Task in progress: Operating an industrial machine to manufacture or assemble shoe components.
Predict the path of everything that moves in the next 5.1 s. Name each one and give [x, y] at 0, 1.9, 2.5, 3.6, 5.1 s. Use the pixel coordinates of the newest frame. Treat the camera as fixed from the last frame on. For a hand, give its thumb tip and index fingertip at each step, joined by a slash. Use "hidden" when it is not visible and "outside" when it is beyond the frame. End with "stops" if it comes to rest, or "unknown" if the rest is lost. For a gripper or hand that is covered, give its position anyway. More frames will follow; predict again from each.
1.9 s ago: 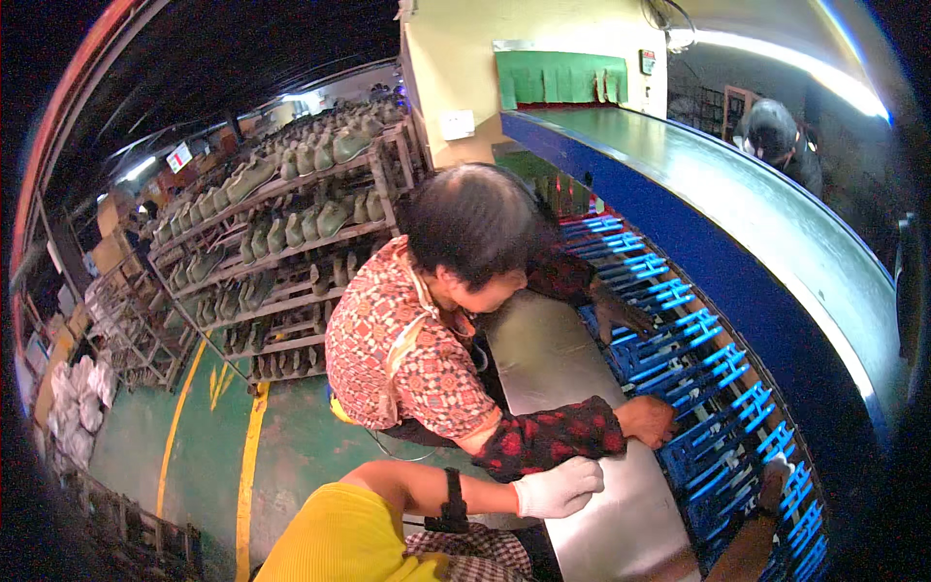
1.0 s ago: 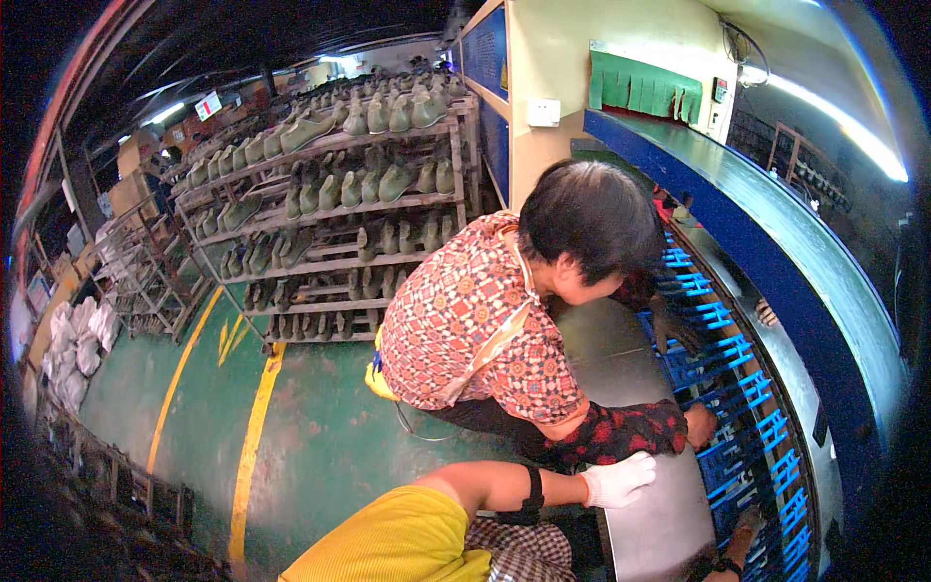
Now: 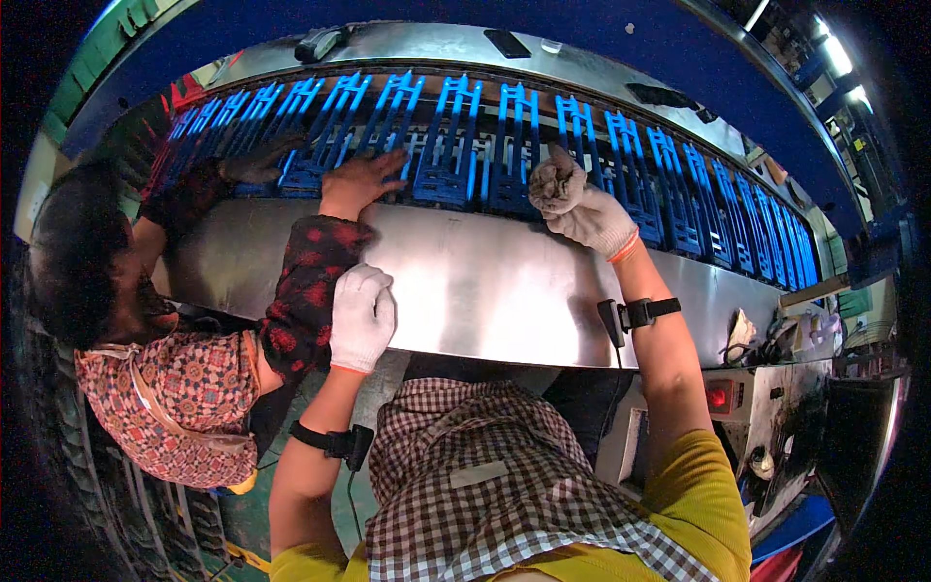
crumpled grey cleaning rag: [551, 183] [534, 153] [539, 106] [493, 96] [495, 154]
left hand: [383, 289]/[386, 281] [425, 309]/[428, 296] [424, 322]/[429, 305] [407, 308]/[412, 292] [403, 304]/[405, 285]
right hand: [573, 184]/[543, 163] [527, 146]/[537, 145] [532, 107]/[540, 104] [483, 97]/[496, 92] [488, 149]/[487, 151]

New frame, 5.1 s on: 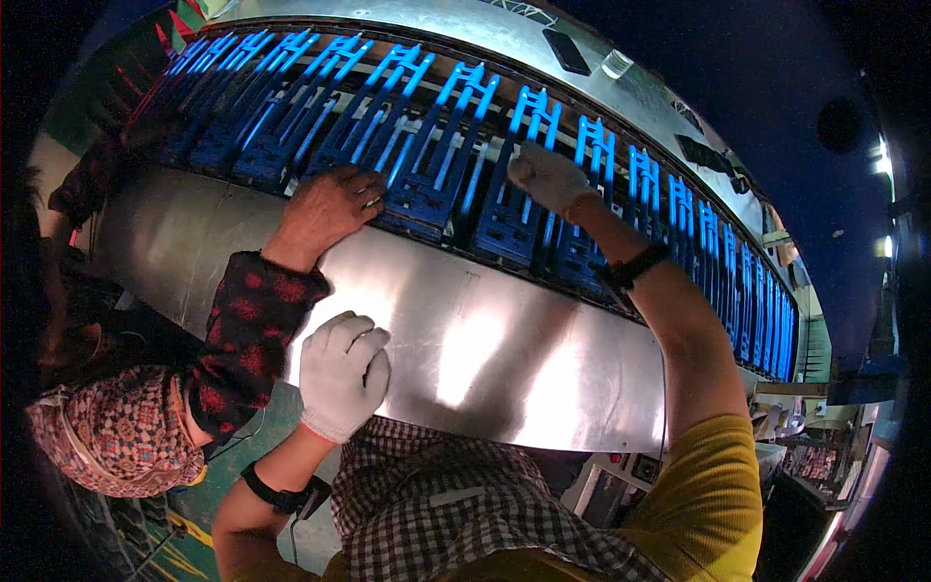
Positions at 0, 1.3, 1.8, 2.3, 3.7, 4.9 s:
crumpled grey cleaning rag: [521, 170] [507, 176] [506, 192] [390, 182] [411, 204] [429, 159]
left hand: [377, 353]/[384, 335] [368, 346]/[375, 329] [371, 353]/[372, 339] [368, 347]/[371, 334] [362, 346]/[367, 335] [357, 350]/[359, 337]
right hand: [515, 162]/[512, 163] [498, 173]/[508, 176] [502, 195]/[503, 192] [388, 187]/[392, 180] [405, 207]/[404, 199] [424, 165]/[432, 158]

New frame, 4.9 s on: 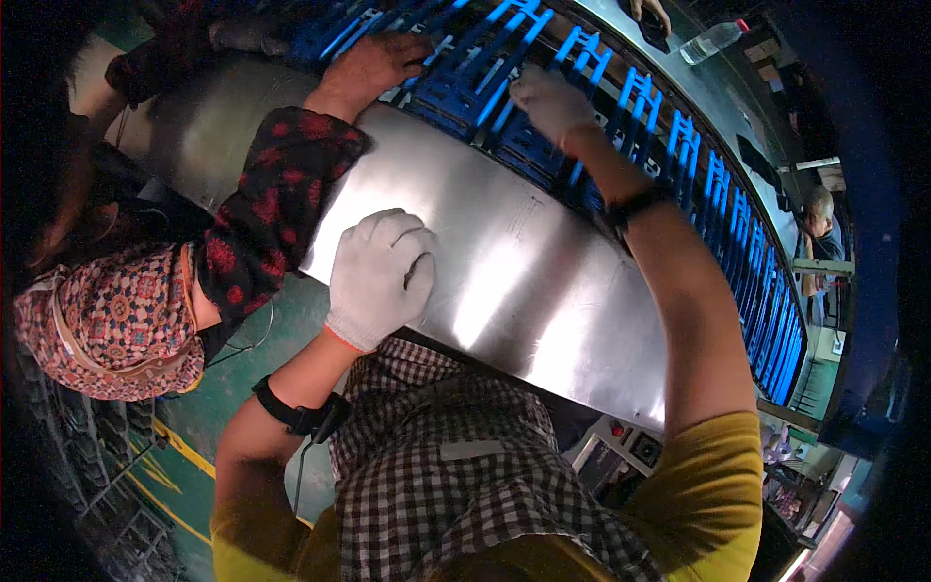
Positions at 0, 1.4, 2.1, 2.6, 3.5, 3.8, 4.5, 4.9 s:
crumpled grey cleaning rag: [522, 89] [629, 159] [589, 172] [600, 205] [686, 251] [697, 286] [668, 256] [753, 284]
left hand: [420, 256]/[428, 240] [410, 222]/[419, 207] [406, 230]/[414, 216] [408, 242]/[418, 226] [427, 303]/[440, 284] [430, 301]/[442, 284] [426, 305]/[443, 288] [433, 280]/[445, 261]
right hand: [516, 93]/[523, 89] [618, 175]/[622, 171] [597, 180]/[595, 173] [601, 217]/[599, 208] [677, 260]/[677, 253] [691, 297]/[690, 273] [670, 259]/[665, 250] [752, 280]/[752, 258]

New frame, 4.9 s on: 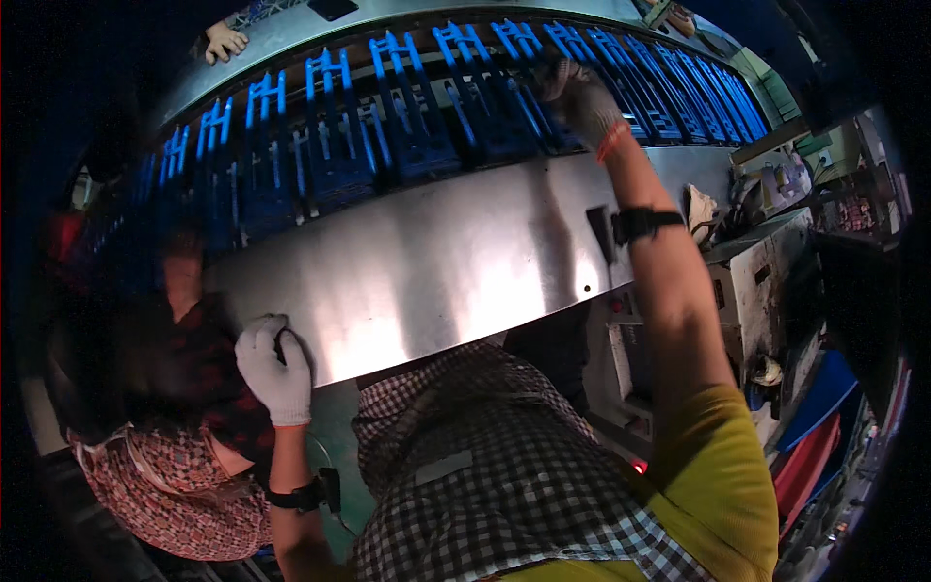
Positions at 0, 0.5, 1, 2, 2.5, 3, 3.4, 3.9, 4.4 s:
crumpled grey cleaning rag: [557, 83] [518, 172] [545, 103] [566, 89] [581, 114] [607, 138] [561, 126] [573, 142] [583, 138]
left hand: [285, 333]/[280, 319] [515, 222]/[499, 183] [540, 109]/[542, 106] [574, 90]/[564, 81] [588, 124]/[577, 123] [614, 135]/[604, 129] [558, 126]/[557, 124] [578, 136]/[570, 134] [588, 134]/[580, 131]
right hand: [548, 82]/[533, 68] [528, 192]/[523, 160] [588, 234]/[597, 221] [566, 251]/[576, 237] [566, 249]/[577, 237] [567, 249]/[577, 237] [563, 255]/[570, 242] [568, 250]/[573, 238] [559, 254]/[566, 241]

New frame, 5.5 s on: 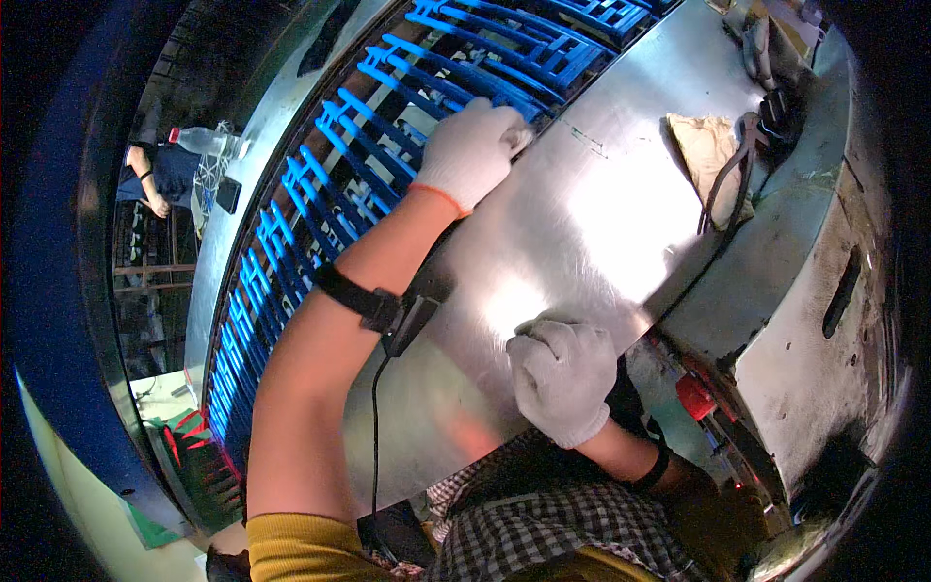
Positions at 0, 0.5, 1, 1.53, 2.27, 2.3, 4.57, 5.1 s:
crumpled grey cleaning rag: [518, 138] [493, 161] [508, 133] [491, 149] [417, 145] [392, 153] [352, 186] [357, 221]
left hand: [513, 138]/[508, 135] [495, 159]/[486, 162] [502, 127]/[483, 133] [504, 130]/[495, 144] [425, 136]/[414, 145] [394, 134]/[388, 139] [355, 184]/[343, 184] [360, 204]/[351, 215]
right hand: [521, 358]/[517, 349] [525, 355]/[520, 345] [515, 360]/[512, 351] [514, 361]/[509, 353] [521, 358]/[514, 351] [521, 357]/[515, 350] [536, 345]/[528, 339] [529, 351]/[520, 343]

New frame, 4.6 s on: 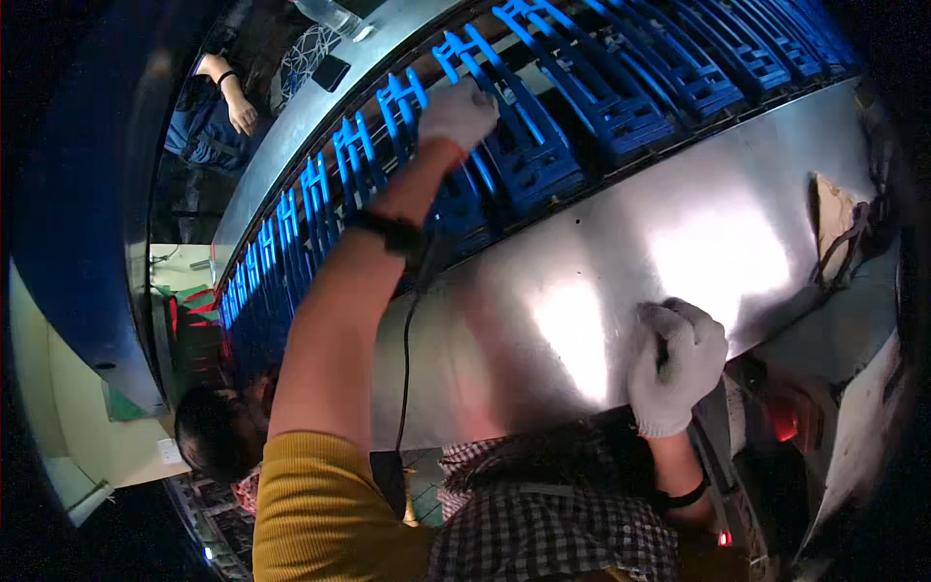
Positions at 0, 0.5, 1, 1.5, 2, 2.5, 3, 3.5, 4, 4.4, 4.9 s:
crumpled grey cleaning rag: [484, 102] [476, 139] [453, 107] [499, 158] [460, 95] [510, 113] [484, 123] [458, 134] [462, 117] [457, 119] [506, 196]
left hand: [491, 100]/[473, 97] [486, 123]/[470, 131] [460, 89]/[450, 96] [517, 139]/[495, 150] [489, 95]/[471, 92] [514, 110]/[501, 109] [409, 143]/[414, 131] [467, 129]/[449, 129] [466, 118]/[454, 111] [468, 127]/[457, 130] [508, 196]/[506, 194]

